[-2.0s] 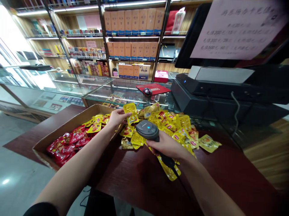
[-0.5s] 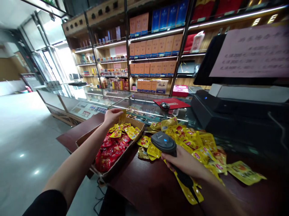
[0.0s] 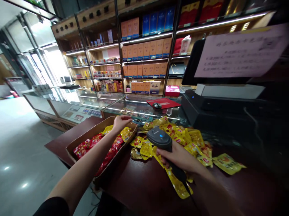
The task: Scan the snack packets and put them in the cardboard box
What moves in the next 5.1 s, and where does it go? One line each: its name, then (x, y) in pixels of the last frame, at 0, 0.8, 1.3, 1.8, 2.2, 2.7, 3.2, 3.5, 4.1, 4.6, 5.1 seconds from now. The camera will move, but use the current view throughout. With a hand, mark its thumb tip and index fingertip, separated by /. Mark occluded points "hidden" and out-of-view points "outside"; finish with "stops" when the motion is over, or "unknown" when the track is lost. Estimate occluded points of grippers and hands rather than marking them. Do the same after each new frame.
yellow snack packet: (147, 149) (147, 149) (148, 154) (145, 126) (142, 126) (142, 126) (117, 116) (115, 129) hidden hidden hidden
yellow snack packet: hidden hidden hidden (145, 154) (145, 154) (145, 154) (145, 154) (145, 154) (145, 154) (149, 141) (144, 130)
left hand: (133, 120)/(131, 118) (146, 150)/(153, 151) (146, 150)/(150, 146) (148, 129)/(146, 127) (146, 126)/(143, 127) (145, 126)/(143, 126) (119, 113)/(117, 112) (124, 114)/(122, 113) (150, 156)/(152, 147) (149, 147)/(149, 149) (143, 125)/(142, 127)
right hand: (155, 152)/(159, 151) (159, 148)/(161, 147) (158, 148)/(160, 147) (156, 149)/(159, 149) (153, 153)/(156, 153) (153, 152)/(156, 153) (152, 150)/(156, 150) (152, 151)/(157, 151) (159, 147)/(163, 149) (157, 147)/(161, 148) (157, 150)/(159, 148)

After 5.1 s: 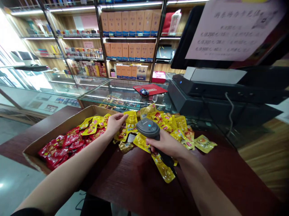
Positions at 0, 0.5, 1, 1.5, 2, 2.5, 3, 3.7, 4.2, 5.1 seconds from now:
black handheld barcode scanner: (149, 129) (143, 134) (143, 132) (141, 135) (145, 132) (149, 129) (147, 130) (142, 135) stops
yellow snack packet: (131, 120) (130, 119) (130, 118) (87, 112) (90, 120) hidden hidden hidden hidden hidden
yellow snack packet: (121, 136) (121, 136) (121, 136) (121, 136) (121, 136) (130, 130) (129, 122) (128, 123) (124, 118) hidden
left hand: (130, 115)/(128, 116) (129, 114)/(126, 116) (127, 112)/(126, 113) (88, 97)/(88, 98) (130, 125)/(129, 124) (125, 132)/(126, 132) (131, 118)/(127, 120) (131, 118)/(127, 120) (125, 113)/(121, 116) (110, 112)/(109, 113)
right hand: (145, 142)/(147, 140) (142, 148)/(144, 145) (141, 146)/(145, 143) (137, 148)/(142, 144) (142, 145)/(145, 142) (145, 142)/(148, 139) (144, 144)/(145, 139) (141, 149)/(144, 148) (140, 147)/(144, 144) (137, 146)/(142, 144)

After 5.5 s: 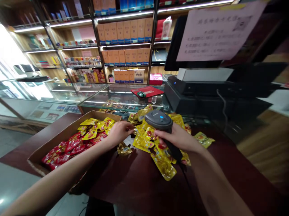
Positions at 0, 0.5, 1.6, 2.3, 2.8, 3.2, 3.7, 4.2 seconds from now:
black handheld barcode scanner: (159, 121) (159, 121) (147, 155) (143, 151) (142, 150) (142, 149) (139, 147) hidden
yellow snack packet: (143, 143) (143, 145) (140, 129) (140, 129) (140, 129) (129, 117) (85, 127) hidden
left hand: (135, 131)/(134, 129) (139, 143)/(139, 137) (140, 124)/(140, 124) (140, 124)/(141, 124) (140, 124)/(140, 123) (128, 113)/(129, 113) (93, 105)/(94, 104) (153, 144)/(155, 141)
right hand: (153, 133)/(158, 136) (154, 133)/(157, 133) (139, 165)/(141, 160) (136, 161)/(138, 156) unknown

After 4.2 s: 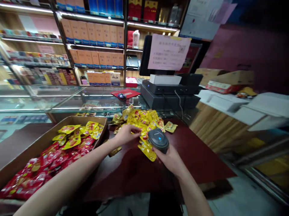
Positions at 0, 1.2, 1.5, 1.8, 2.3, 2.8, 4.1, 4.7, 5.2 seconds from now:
black handheld barcode scanner: hidden hidden (140, 152) (138, 150) (139, 150) (142, 145) (166, 147) (160, 149) (153, 146)
yellow snack packet: hidden (132, 131) (131, 127) (131, 127) (131, 127) (119, 119) hidden hidden hidden
left hand: (140, 135)/(141, 132) (135, 135)/(130, 133) (134, 127)/(131, 127) (135, 129)/(132, 126) (135, 129)/(131, 127) (123, 120)/(119, 119) (141, 142)/(144, 131) (139, 139)/(137, 135) (136, 129)/(134, 127)

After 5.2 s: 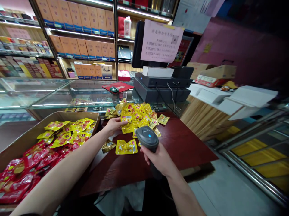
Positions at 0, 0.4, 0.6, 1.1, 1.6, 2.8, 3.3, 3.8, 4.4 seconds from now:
black handheld barcode scanner: (147, 138) (139, 133) (139, 133) (143, 137) (138, 132) (158, 138) (153, 140) (147, 142) (146, 142)
yellow snack packet: (128, 124) (128, 127) (128, 126) (128, 125) (85, 111) (59, 142) stops
yellow snack packet: (126, 147) (126, 147) (126, 147) (126, 147) (126, 147) (126, 147) (129, 142) (130, 134) (130, 135)
left hand: (129, 122)/(128, 120) (131, 126)/(129, 122) (130, 126)/(130, 123) (130, 125)/(128, 121) (88, 111)/(86, 109) unknown
right hand: (140, 146)/(143, 148) (133, 141)/(135, 146) (133, 141)/(136, 147) (136, 145)/(140, 147) (129, 141)/(135, 146) (150, 144)/(154, 148) (146, 147)/(150, 148) (141, 150)/(144, 151) (140, 150)/(143, 150)

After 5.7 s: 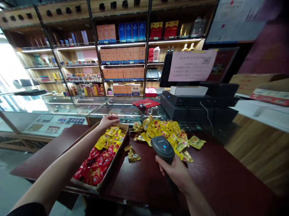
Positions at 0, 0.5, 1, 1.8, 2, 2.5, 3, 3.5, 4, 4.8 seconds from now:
black handheld barcode scanner: (163, 148) (201, 161) (199, 166) (181, 163) (176, 162) (173, 162) (174, 162) (169, 156) (153, 149) (200, 163)
yellow snack packet: hidden (164, 151) (163, 151) (155, 149) (156, 150) (157, 149) (157, 149) (135, 130) (110, 131) (110, 131)
left hand: (122, 120)/(119, 119) (163, 144)/(161, 141) (162, 155)/(162, 149) (154, 141)/(154, 140) (153, 143)/(154, 141) (154, 142)/(154, 140) (155, 143)/(154, 141) (132, 125)/(130, 123) (114, 122)/(113, 120) (167, 151)/(173, 152)
right hand: (155, 156)/(159, 158) (191, 166)/(195, 171) (189, 170)/(192, 175) (174, 169)/(177, 171) (169, 169)/(173, 171) (166, 169)/(170, 171) (167, 170)/(171, 171) (161, 163)/(166, 164) (145, 157)/(150, 158) (190, 167)/(194, 174)

